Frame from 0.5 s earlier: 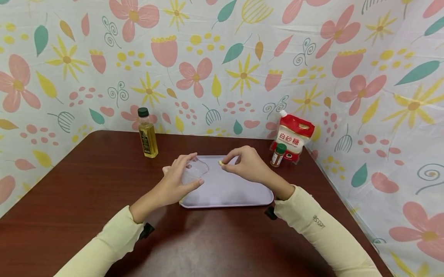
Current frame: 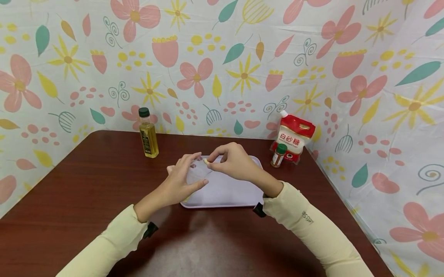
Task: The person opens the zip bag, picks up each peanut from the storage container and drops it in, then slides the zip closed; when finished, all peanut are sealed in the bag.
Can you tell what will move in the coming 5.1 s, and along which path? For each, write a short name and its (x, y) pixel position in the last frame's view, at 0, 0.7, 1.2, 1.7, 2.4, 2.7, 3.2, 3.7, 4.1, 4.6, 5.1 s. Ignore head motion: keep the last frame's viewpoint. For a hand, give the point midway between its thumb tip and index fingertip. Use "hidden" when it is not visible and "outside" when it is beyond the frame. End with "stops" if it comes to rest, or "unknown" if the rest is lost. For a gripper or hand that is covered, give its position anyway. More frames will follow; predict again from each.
clear zip bag: (196, 175) (200, 175) (208, 178) (214, 183) (215, 182) (212, 179) (213, 180) (213, 184) (210, 183) (210, 181) (214, 184)
right hand: (215, 165) (215, 180) (228, 171) (235, 167) (235, 164) (225, 166) (217, 169) (218, 170) (218, 169) (223, 169) (222, 171)

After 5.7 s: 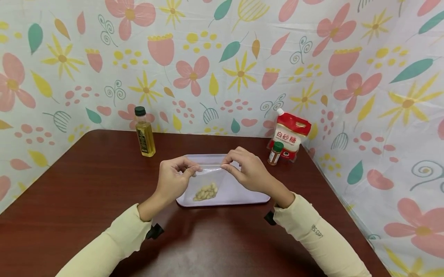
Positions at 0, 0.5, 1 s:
clear zip bag: (207, 182) (176, 181) (153, 193)
left hand: (208, 167) (177, 167) (155, 171)
right hand: (229, 168) (202, 171) (180, 171)

